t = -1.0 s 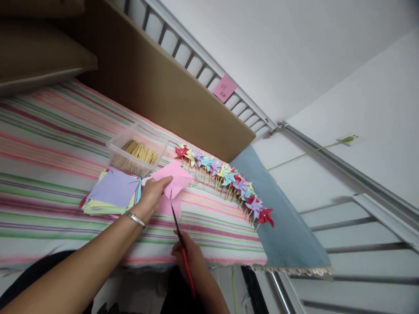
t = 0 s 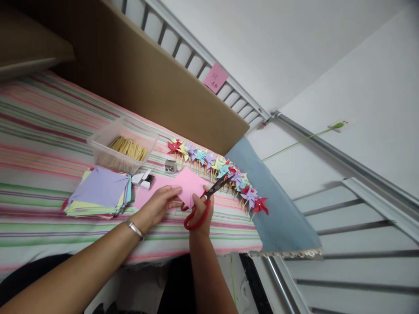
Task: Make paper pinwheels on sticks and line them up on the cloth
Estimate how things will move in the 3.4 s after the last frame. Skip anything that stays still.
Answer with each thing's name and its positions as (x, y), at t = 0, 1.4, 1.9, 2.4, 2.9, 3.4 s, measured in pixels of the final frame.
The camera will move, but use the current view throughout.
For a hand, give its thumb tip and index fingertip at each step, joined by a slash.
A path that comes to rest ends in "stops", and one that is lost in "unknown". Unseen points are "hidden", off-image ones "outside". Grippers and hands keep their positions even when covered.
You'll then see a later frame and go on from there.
red-handled scissors: (204, 201) hidden hidden hidden (176, 235) (208, 225)
pink paper square with diagonal cuts: (189, 187) (169, 178) (170, 178) (170, 178) (168, 177) (177, 194)
left hand: (182, 188)/(181, 190) (172, 180)/(169, 178) (171, 180)/(168, 178) (171, 179)/(168, 177) (169, 178)/(166, 176) (178, 193)/(176, 189)

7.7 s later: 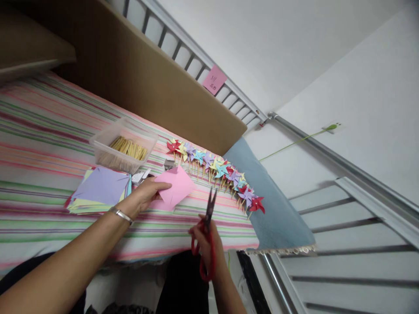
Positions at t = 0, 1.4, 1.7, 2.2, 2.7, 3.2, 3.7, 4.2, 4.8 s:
red-handled scissors: (206, 230) (198, 208) (192, 233) (193, 244) (191, 240) (190, 239) hidden hidden (205, 234)
right hand: (196, 225)/(199, 215) (186, 207)/(191, 195) (181, 234)/(179, 223) (182, 242)/(178, 238) (178, 238)/(177, 235) (179, 237)/(177, 236) unknown

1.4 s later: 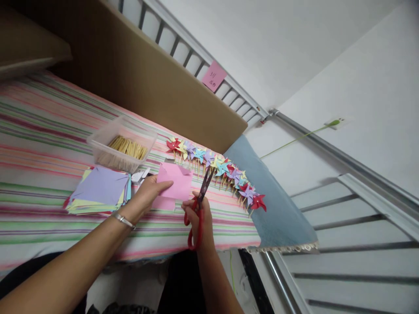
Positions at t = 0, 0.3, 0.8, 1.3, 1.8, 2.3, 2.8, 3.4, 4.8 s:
red-handled scissors: (199, 207) (193, 232) (194, 244) (192, 239) (191, 239) hidden hidden (206, 232) (207, 207)
left hand: (175, 182)/(175, 179) (173, 182)/(173, 178) (174, 184)/(174, 179) (175, 185)/(176, 180) (175, 184)/(176, 181) (174, 185)/(176, 180) (174, 185)/(176, 181) (171, 179)/(170, 179) (177, 183)/(176, 188)
right hand: (186, 206)/(192, 194) (181, 233)/(180, 222) (182, 242)/(179, 238) (179, 238)/(177, 234) (179, 237)/(177, 235) unknown

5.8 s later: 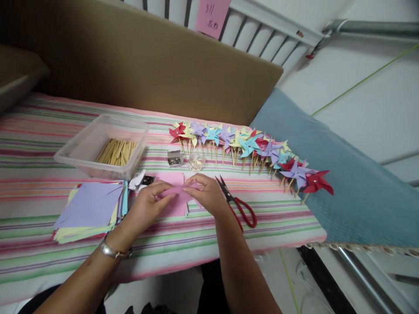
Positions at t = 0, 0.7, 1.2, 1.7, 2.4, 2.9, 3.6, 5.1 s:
pink paper square with diagonal cuts: (175, 191) (164, 183) (159, 177) (168, 181) (169, 182) (168, 184) (178, 199) (171, 185)
left hand: (177, 194)/(179, 191) (158, 179)/(164, 174) (156, 176)/(155, 177) (164, 180)/(166, 186) (166, 180)/(167, 184) (172, 187)/(169, 182) (176, 201)/(177, 189) (171, 185)/(171, 181)
right hand: (184, 188)/(185, 187) (180, 194)/(167, 196) (172, 193)/(164, 193) (171, 190)/(172, 193) (174, 188)/(176, 193) (172, 189)/(174, 194) (178, 199)/(177, 181) (173, 185)/(178, 174)

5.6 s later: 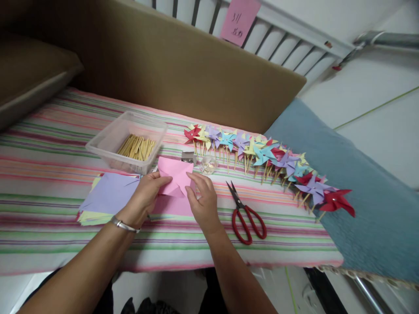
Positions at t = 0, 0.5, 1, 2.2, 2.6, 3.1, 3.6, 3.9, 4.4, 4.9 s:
pink paper square with diagonal cuts: (175, 177) (173, 176) (176, 176) (182, 184) (183, 184) (185, 190) (192, 199) (190, 194) (189, 186) (186, 185)
left hand: (176, 178)/(169, 178) (175, 177)/(166, 178) (177, 179)/(170, 181) (185, 186)/(183, 185) (186, 186)/(184, 185) (186, 192)/(184, 192) (187, 204)/(185, 201) (189, 194)/(186, 189) (192, 187)/(190, 184) (187, 186)/(186, 183)
right hand: (190, 187)/(186, 173) (191, 192)/(177, 182) (181, 191)/(177, 191) (185, 188)/(185, 192) (187, 188)/(187, 192) (196, 184)/(200, 173) (191, 199)/(186, 189) (191, 193)/(189, 181) (191, 184)/(194, 175) (189, 183)/(192, 176)

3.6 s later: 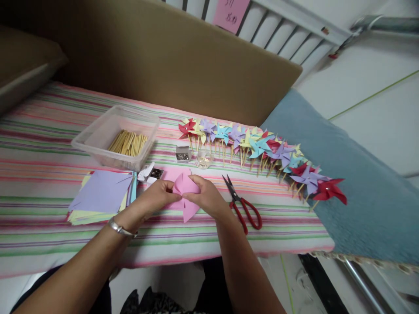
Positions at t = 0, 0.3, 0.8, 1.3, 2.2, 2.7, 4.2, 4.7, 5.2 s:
pink paper square with diagonal cuts: (186, 194) (184, 189) (182, 181) (179, 181) (165, 173) (170, 176) (175, 181) (177, 181) (184, 191)
left hand: (181, 199)/(179, 196) (183, 189)/(180, 184) (185, 182)/(184, 179) (180, 181)/(179, 178) (167, 174)/(160, 178) (172, 178)/(172, 176) (178, 182)/(178, 179) (177, 185)/(178, 184) (183, 198)/(184, 201)
right hand: (185, 194)/(180, 184) (185, 188)/(183, 176) (185, 179)/(188, 169) (183, 178)/(186, 171) (181, 186)/(172, 185) (177, 187)/(175, 186) (180, 182)/(183, 189) (188, 178)/(194, 165) (188, 196)/(178, 181)

